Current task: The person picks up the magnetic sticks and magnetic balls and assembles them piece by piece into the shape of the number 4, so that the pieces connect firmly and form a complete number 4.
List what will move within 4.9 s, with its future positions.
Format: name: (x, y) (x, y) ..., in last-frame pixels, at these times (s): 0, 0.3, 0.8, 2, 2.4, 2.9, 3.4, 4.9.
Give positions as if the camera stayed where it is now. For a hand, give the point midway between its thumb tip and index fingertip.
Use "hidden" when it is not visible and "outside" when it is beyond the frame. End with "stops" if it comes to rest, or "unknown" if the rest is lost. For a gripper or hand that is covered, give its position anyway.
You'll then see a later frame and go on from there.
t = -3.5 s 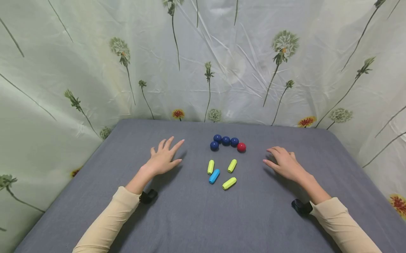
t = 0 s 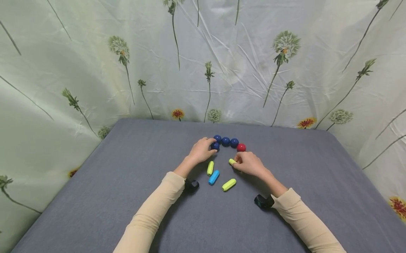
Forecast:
yellow magnetic stick: (233, 162) (233, 161) (231, 157) (223, 152) stops
right hand: (233, 165) (233, 165) (230, 158) (221, 151) (221, 151) (220, 152) (220, 152) (242, 139)

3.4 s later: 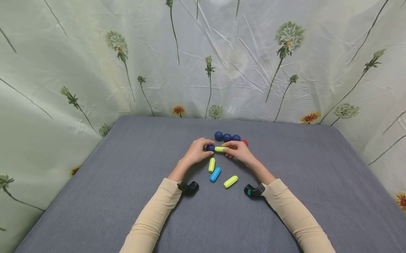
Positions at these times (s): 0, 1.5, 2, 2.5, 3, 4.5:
right hand: (221, 149) (243, 136) (243, 138) (242, 143) (242, 144) (235, 149)

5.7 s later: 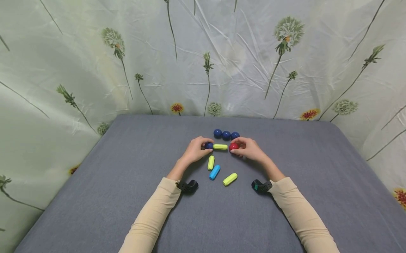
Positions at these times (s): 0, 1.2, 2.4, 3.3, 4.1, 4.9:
dark blue magnetic ball: (209, 146) (209, 144) (203, 135) stops
yellow magnetic stick: (221, 147) (220, 146) (209, 141) (206, 141) stops
red magnetic ball: (234, 147) (232, 147) (217, 148) (211, 150) stops
yellow magnetic stick: (211, 163) (211, 163) (211, 163) (211, 163) (211, 164) (220, 152)
left hand: (211, 147) (209, 144) (205, 135) stops
right hand: (230, 148) (228, 148) (219, 148) (215, 156) (211, 164) (217, 152)

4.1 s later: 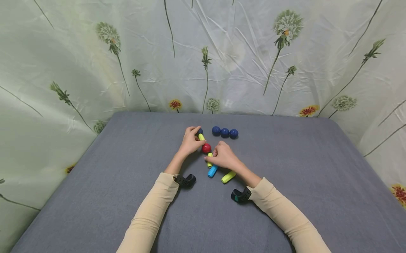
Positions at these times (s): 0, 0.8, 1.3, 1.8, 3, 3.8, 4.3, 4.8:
yellow magnetic stick: (209, 160) (218, 149) (219, 146) (219, 145) (218, 149) stops
right hand: (209, 161) (215, 148) (215, 146) (215, 146) (215, 150) stops

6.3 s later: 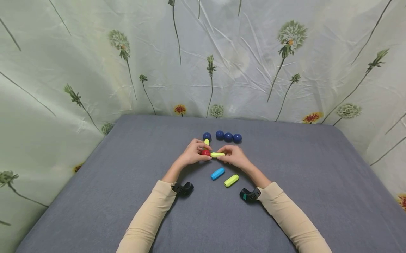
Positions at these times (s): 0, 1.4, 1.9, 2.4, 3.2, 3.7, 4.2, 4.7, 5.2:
right hand: (216, 156) (233, 150) (239, 140) (234, 138) (234, 139) (237, 141) (237, 142) (236, 145) (237, 146)

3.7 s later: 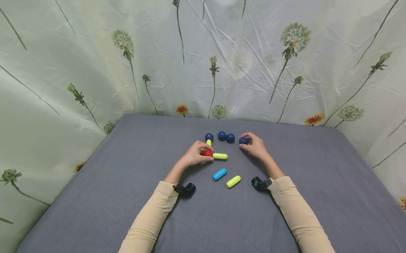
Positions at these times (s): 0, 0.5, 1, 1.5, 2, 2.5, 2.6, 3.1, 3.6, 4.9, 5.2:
dark blue magnetic ball: (244, 142) (243, 142) (243, 145) (242, 146) (238, 150) (236, 153) (236, 154) (233, 155) stops
right hand: (240, 142) (239, 143) (238, 145) (239, 147) (236, 151) (233, 154) (233, 155) (231, 157) stops

